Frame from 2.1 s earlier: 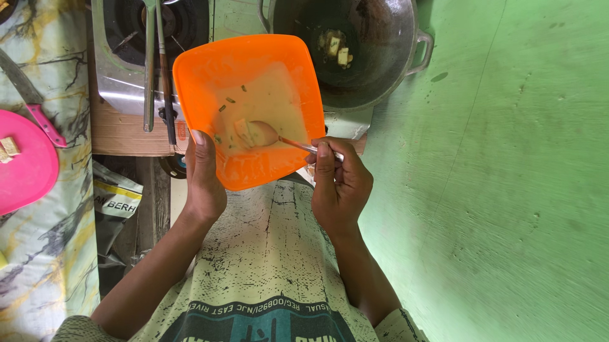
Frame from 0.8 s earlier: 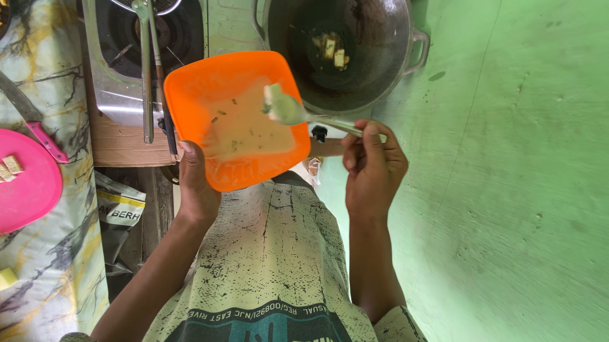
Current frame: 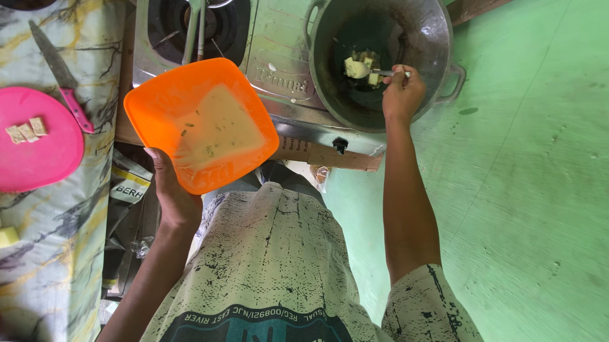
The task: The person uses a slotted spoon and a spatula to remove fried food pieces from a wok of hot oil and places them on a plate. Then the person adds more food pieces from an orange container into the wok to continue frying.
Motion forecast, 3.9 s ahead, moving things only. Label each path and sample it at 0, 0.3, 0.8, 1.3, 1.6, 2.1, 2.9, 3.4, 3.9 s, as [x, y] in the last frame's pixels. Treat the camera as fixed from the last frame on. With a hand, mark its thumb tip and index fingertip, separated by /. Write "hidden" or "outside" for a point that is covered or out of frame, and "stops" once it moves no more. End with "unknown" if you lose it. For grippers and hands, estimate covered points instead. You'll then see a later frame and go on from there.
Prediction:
orange plastic bowl: [203, 124] [209, 127] [221, 127] [226, 127] [243, 121] [281, 120] [191, 137] outside outside
metal spoon: [375, 71] [385, 67] [393, 72] [400, 65] [406, 77] [329, 119] [253, 177] [1, 204] hidden
batter-coated tempeh piece: [349, 64] [360, 61] [364, 68] [364, 68] [364, 68] [364, 68] [364, 68] hidden hidden
left hand: [147, 154]/[175, 124] [154, 153]/[181, 125] [168, 147]/[191, 122] [175, 149]/[198, 124] [196, 138]/[220, 119] [228, 131]/[256, 112] [122, 165]/[157, 125] outside outside
right hand: [400, 67]/[393, 69] [401, 66]/[398, 65] [401, 73]/[402, 68] [410, 76]/[413, 68] [434, 101]/[430, 91] [362, 154]/[360, 141] [306, 189]/[300, 179] [154, 167]/[163, 164] [45, 164]/[37, 123]

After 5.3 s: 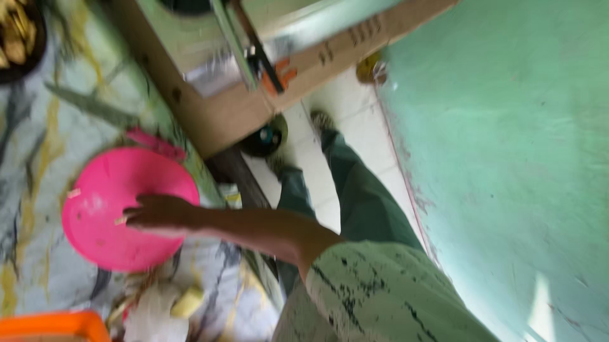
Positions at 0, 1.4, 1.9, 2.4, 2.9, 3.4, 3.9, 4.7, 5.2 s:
orange plastic bowl: [52, 329] [308, 248] [346, 271] [393, 242] [423, 184] [484, 146] [506, 144] [343, 240] [272, 287]
metal spoon: hidden [342, 262] [405, 335] outside outside outside outside [503, 222] outside
bunch of tempeh slices: [123, 220] outside outside outside outside hidden hidden hidden outside
left hand: outside/[79, 309] [261, 303]/[287, 247] outside/[290, 252] [322, 314]/[320, 220] [351, 288]/[361, 189] [441, 266]/[390, 155] [447, 249]/[416, 141] outside/[275, 226] outside/[221, 273]
right hand: [136, 225]/[122, 222] outside/[420, 325] outside/[464, 305] outside outside outside outside [592, 222]/[530, 201] outside

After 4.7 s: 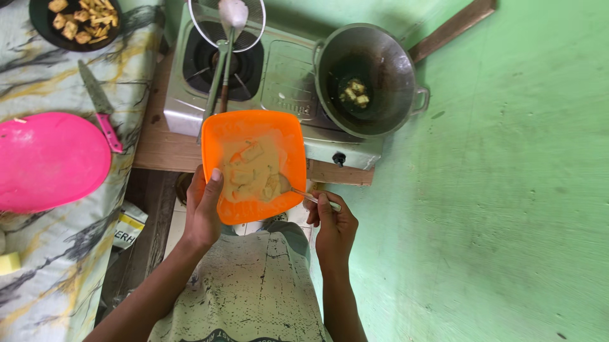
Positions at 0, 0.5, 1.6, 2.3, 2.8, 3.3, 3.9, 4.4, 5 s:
orange plastic bowl: [253, 165] [217, 170] [216, 189] [225, 196] [230, 200] [235, 205] [225, 203] [230, 204] [233, 207]
metal spoon: [303, 194] [261, 196] [257, 232] [249, 230] [262, 217] [275, 218] [268, 220] [258, 226] [279, 222]
bunch of tempeh slices: [253, 169] [223, 174] [218, 197] [227, 198] [229, 199] [231, 207] [219, 214] [216, 217] [230, 213]
left hand: [216, 169]/[228, 161] [166, 180]/[192, 166] [167, 201]/[192, 182] [173, 207]/[198, 184] [187, 210]/[206, 188] [184, 210]/[209, 190] [177, 211]/[200, 192] [183, 214]/[206, 195] [187, 214]/[209, 195]
right hand: [322, 198]/[313, 193] [275, 235]/[268, 223] [282, 245]/[275, 235] [275, 252]/[271, 239] [292, 225]/[283, 217] [291, 237]/[290, 223] [307, 231]/[296, 225] [289, 232]/[278, 226] [292, 250]/[290, 232]

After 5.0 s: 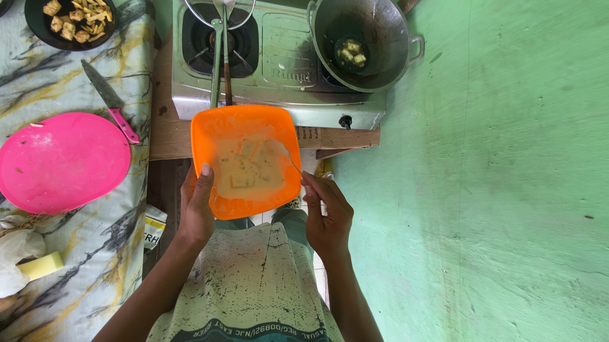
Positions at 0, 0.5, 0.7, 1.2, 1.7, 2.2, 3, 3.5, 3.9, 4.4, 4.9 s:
orange plastic bowl: [246, 161] [239, 156] [240, 155] [240, 154] [243, 156] [237, 157] [243, 156] [250, 150] [265, 134] [307, 122] [322, 120]
metal spoon: [293, 165] [291, 182] [292, 175] [284, 182] [291, 171] [283, 158] [271, 164] [290, 174] [306, 160] [347, 149] [370, 148]
bunch of tempeh slices: [245, 168] [243, 167] [246, 165] [241, 166] [247, 163] [239, 160] [242, 160] [248, 147] [273, 133] [318, 128] [332, 123]
left hand: [205, 166]/[221, 157] [195, 162]/[213, 152] [196, 161]/[213, 148] [198, 158]/[216, 151] [200, 162]/[217, 152] [194, 165]/[213, 156] [200, 160]/[219, 151] [219, 157]/[225, 155] [229, 142]/[239, 134] [269, 129]/[279, 115] [299, 129]/[292, 120]
right hand: [309, 190]/[305, 173] [304, 208]/[300, 196] [307, 201]/[303, 188] [312, 181]/[300, 179] [321, 180]/[310, 172] [295, 177]/[291, 164] [282, 181]/[279, 168] [311, 184]/[305, 176] [326, 180]/[321, 168] [373, 160]/[364, 151] [389, 146]/[377, 146]

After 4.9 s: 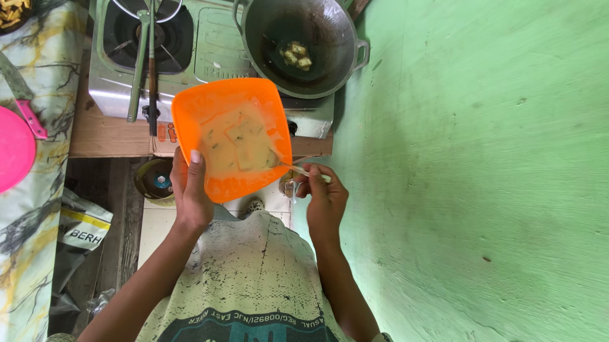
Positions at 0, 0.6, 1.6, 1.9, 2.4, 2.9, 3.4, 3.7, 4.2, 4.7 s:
orange plastic bowl: [233, 139] [233, 134] [221, 129] [212, 136] [202, 147] [204, 161] [192, 143] [185, 142] [187, 137] [196, 147]
metal spoon: [294, 168] [291, 162] [276, 173] [261, 179] [203, 167] [197, 179] [203, 188] [220, 182] [219, 175] [216, 185]
bunch of tempeh slices: [245, 142] [248, 140] [230, 142] [216, 148] [199, 174] [205, 172] [200, 147] [194, 142] [197, 130] [206, 149]
left hand: [195, 153]/[204, 136] [185, 144]/[206, 127] [161, 147]/[189, 122] [156, 151]/[183, 135] [136, 149]/[178, 139] [148, 144]/[188, 147] [135, 147]/[166, 135] [129, 151]/[160, 131] [134, 158]/[155, 127] [135, 151]/[180, 142]
right hand: [314, 168]/[303, 166] [324, 171]/[312, 166] [299, 201]/[295, 189] [286, 183]/[277, 177] [230, 184]/[221, 170] [221, 183]/[216, 177] [238, 190]/[228, 185] [238, 201]/[236, 191] [245, 194]/[238, 183] [259, 188]/[245, 186]

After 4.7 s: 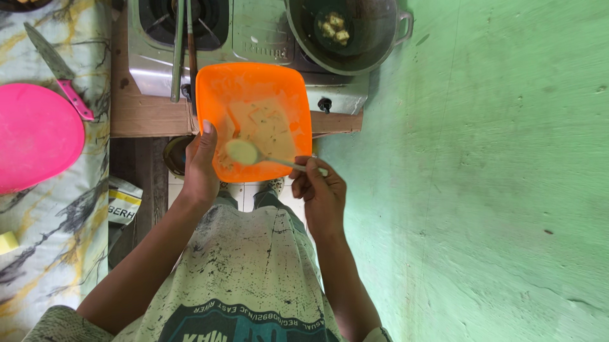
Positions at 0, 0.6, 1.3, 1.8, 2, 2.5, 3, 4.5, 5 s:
orange plastic bowl: [254, 122] [269, 130] [265, 129] [266, 123] [263, 123] [269, 124] [284, 115] [298, 115] [294, 123]
metal spoon: [271, 160] [315, 142] [285, 168] [298, 162] [296, 163] [315, 149] [307, 158] [365, 123] [347, 141]
bunch of tempeh slices: [264, 123] [273, 134] [274, 127] [265, 123] [263, 124] [273, 128] [292, 118] [300, 118] [296, 124]
left hand: [204, 124]/[234, 118] [218, 130]/[243, 128] [220, 127]/[237, 119] [224, 128]/[241, 118] [217, 126]/[236, 114] [222, 125]/[242, 115] [241, 118]/[259, 111] [255, 121]/[268, 112] [259, 124]/[265, 116]
right hand: [314, 163]/[299, 161] [340, 168]/[334, 154] [300, 189]/[295, 177] [321, 173]/[311, 166] [326, 174]/[312, 167] [333, 178]/[331, 163] [325, 186]/[323, 171] [400, 142]/[386, 130] [368, 163]/[362, 152]

